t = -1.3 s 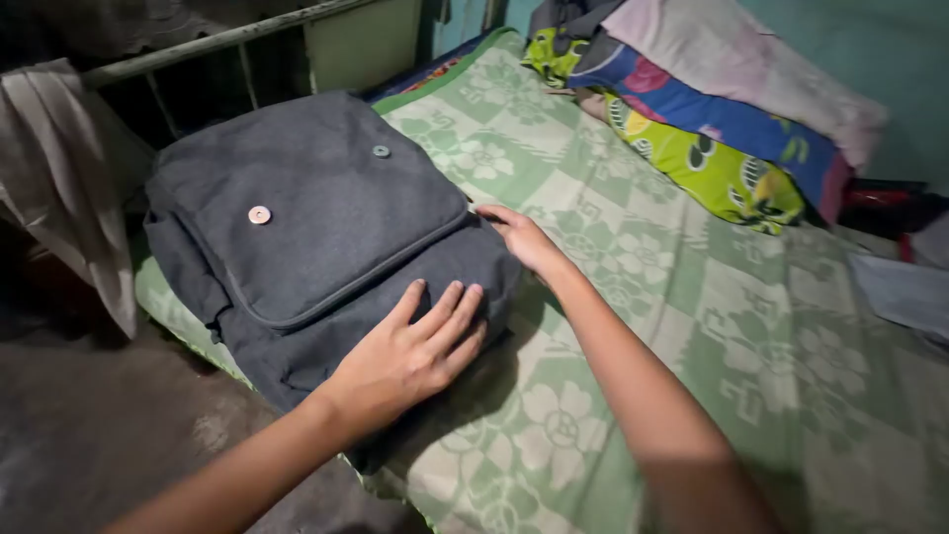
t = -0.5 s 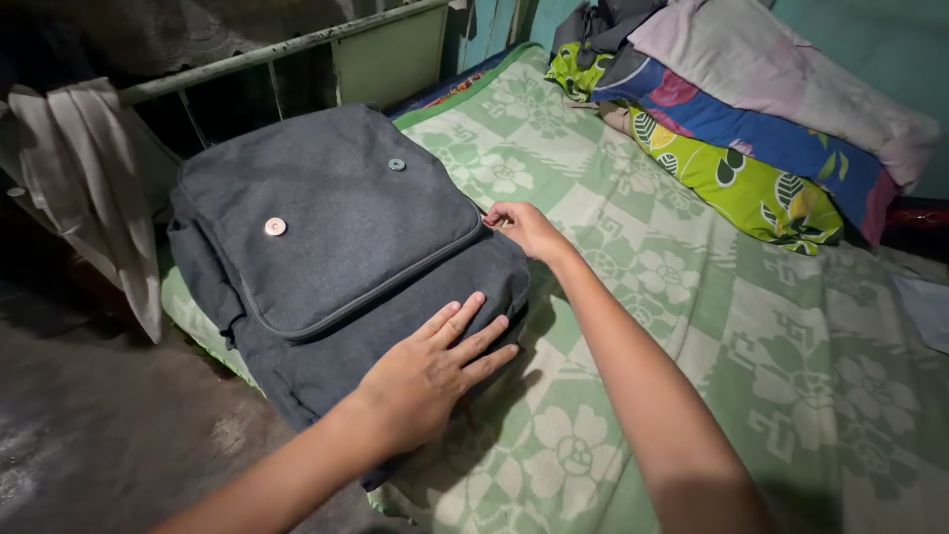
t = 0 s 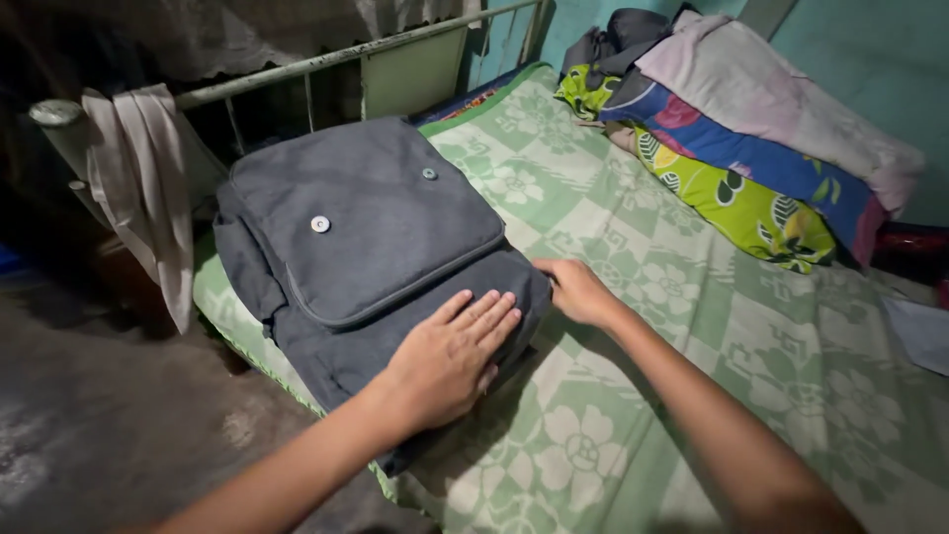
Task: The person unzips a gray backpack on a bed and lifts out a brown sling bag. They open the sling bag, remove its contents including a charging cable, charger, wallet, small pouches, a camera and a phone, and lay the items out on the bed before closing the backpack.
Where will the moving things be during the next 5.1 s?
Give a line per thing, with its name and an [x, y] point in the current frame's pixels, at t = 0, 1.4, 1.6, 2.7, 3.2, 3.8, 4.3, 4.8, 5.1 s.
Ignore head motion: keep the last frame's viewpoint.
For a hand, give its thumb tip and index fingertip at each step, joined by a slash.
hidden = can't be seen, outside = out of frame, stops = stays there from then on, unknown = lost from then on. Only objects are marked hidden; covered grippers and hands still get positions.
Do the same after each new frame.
gray backpack with brown straps: [380, 264] [364, 259] [357, 250] [384, 238] [374, 236] [398, 288] [385, 296] [389, 299] [408, 300]
left hand: [495, 368]/[515, 309] [468, 380]/[484, 350] [437, 405]/[450, 400] [382, 277]/[365, 291] [381, 269]/[377, 273] [404, 485]/[414, 464] outside [464, 326]/[491, 282] [409, 285]/[413, 253]
right hand: [548, 286]/[534, 272] [528, 381]/[531, 355] [533, 359]/[536, 325] [565, 303]/[556, 290] [633, 397]/[596, 375] [664, 337]/[640, 282] [724, 304]/[684, 314] [636, 286]/[626, 241] [505, 187]/[523, 163]

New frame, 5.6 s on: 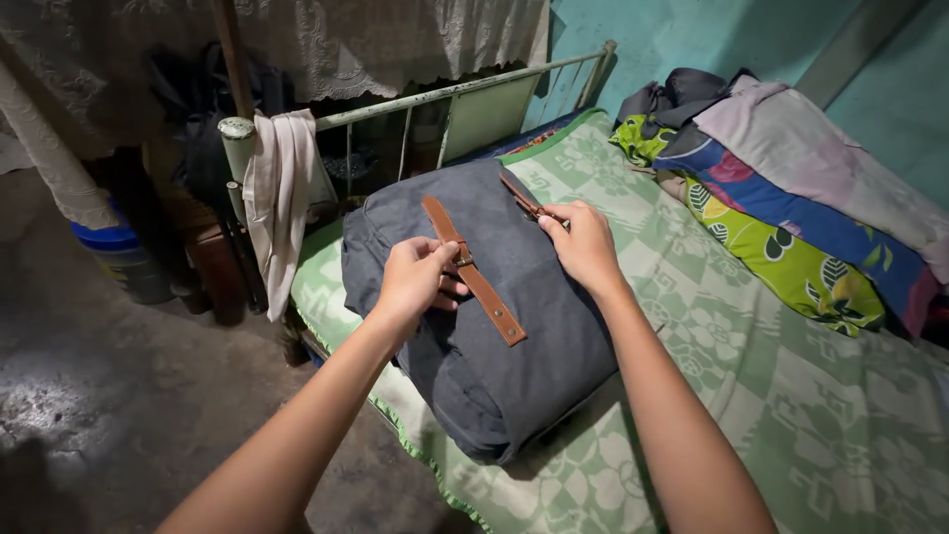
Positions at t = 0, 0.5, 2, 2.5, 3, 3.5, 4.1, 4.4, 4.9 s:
gray backpack with brown straps: [482, 297] [493, 303] [494, 302] [498, 304] [498, 310] [474, 296] [468, 306] [456, 295] [477, 308]
left hand: [452, 242]/[459, 253] [458, 254]/[460, 270] [425, 266]/[411, 284] [419, 255]/[408, 277] [432, 327]/[413, 331] [501, 478]/[478, 484] [537, 450]/[545, 503] [530, 441]/[530, 463] [548, 428]/[541, 452]
right hand: [546, 218]/[547, 206] [554, 226]/[548, 211] [469, 283]/[466, 260] [459, 293]/[453, 264] [591, 251]/[589, 253] [608, 425]/[593, 420] [548, 440]/[544, 435] [559, 474]/[562, 458] [573, 452]/[559, 425]

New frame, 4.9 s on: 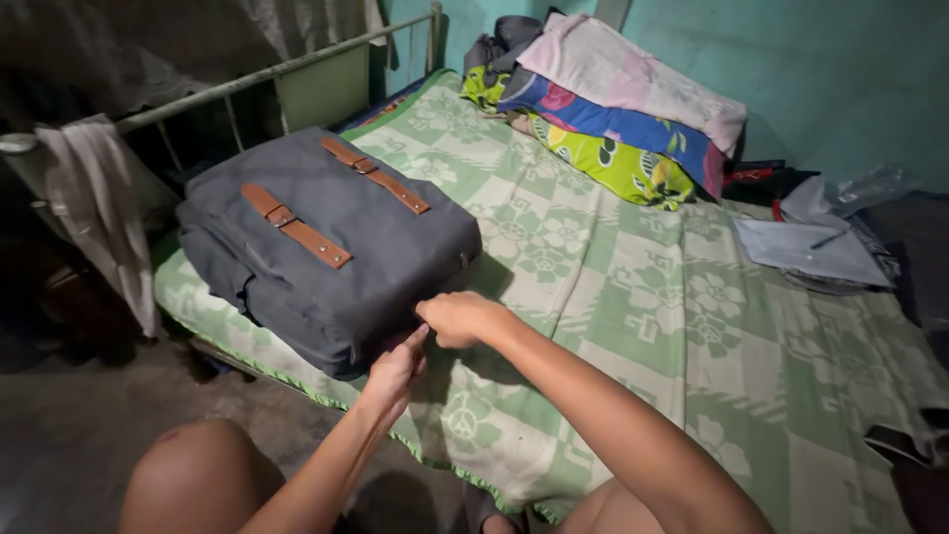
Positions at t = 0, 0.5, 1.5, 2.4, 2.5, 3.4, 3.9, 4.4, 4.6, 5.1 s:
gray backpack with brown straps: [329, 248] [263, 181] [266, 146] [275, 144] [329, 104] [453, 203] [440, 184] [404, 194] [419, 176] [425, 190]
left hand: [424, 328]/[423, 348] [351, 129]/[350, 168] [273, 169]/[268, 169] [392, 251]/[238, 248] [386, 253]/[271, 207] [351, 230]/[344, 210] [424, 316]/[360, 276] [447, 294]/[342, 241] [456, 292]/[355, 233] [397, 232]/[332, 133]
right hand: [442, 336]/[429, 322] [368, 154]/[379, 123] [382, 131]/[386, 138] [245, 5]/[225, 93] outside/[208, 81] [334, 45]/[320, 46] [281, 66]/[273, 56] [436, 67]/[399, 80] [553, 33]/[524, 29] [533, 135]/[510, 134]

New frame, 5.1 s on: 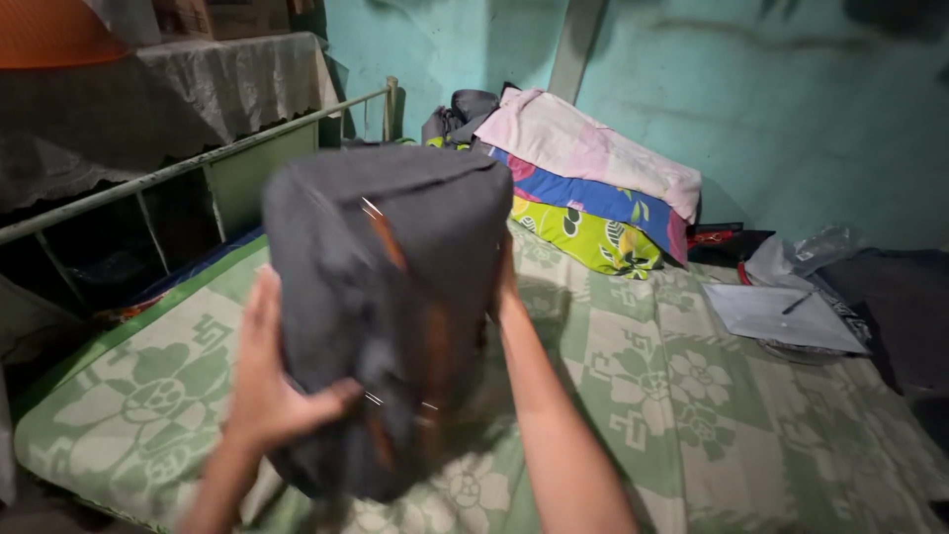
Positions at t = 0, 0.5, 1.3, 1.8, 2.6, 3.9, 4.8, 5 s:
gray backpack with brown straps: [385, 311] [324, 311] [82, 295] [265, 239] [156, 281] hidden hidden hidden
left hand: [350, 380]/[266, 273] [252, 334]/[190, 296] [199, 434]/[123, 457] [187, 225]/[72, 179] [54, 291]/[7, 289] [513, 348]/[512, 324] outside outside
right hand: [502, 232]/[478, 228] [468, 229]/[460, 221] [185, 138]/[168, 163] [388, 143]/[361, 146] [258, 151]/[272, 171] [935, 524]/[948, 506] outside outside

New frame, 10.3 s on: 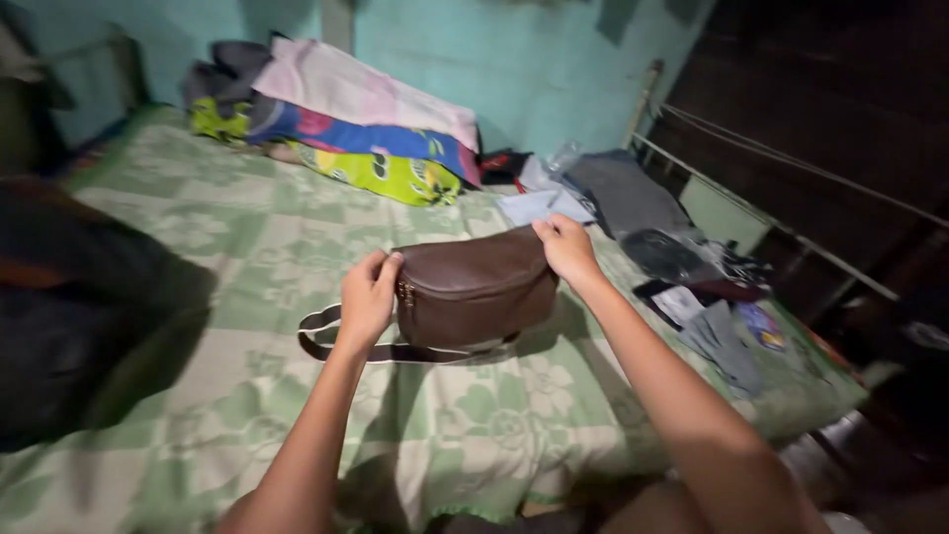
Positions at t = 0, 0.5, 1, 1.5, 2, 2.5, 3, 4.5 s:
brown leather sling bag: [474, 292] [513, 341] [519, 326] [512, 330] [515, 328] [513, 330] [517, 335] [518, 344]
left hand: [395, 255]/[389, 278] [457, 299]/[442, 319] [460, 298]/[449, 322] [448, 301]/[441, 324] [448, 302]/[444, 322] [450, 302]/[443, 325] [457, 303]/[444, 310] [523, 348]/[505, 310]
right hand: [536, 223]/[547, 239] [568, 309]/[575, 315] [472, 351]/[465, 331] [468, 342]/[464, 322] [474, 337]/[462, 327] [488, 343]/[485, 335] [553, 369]/[561, 365] [582, 308]/[588, 310]

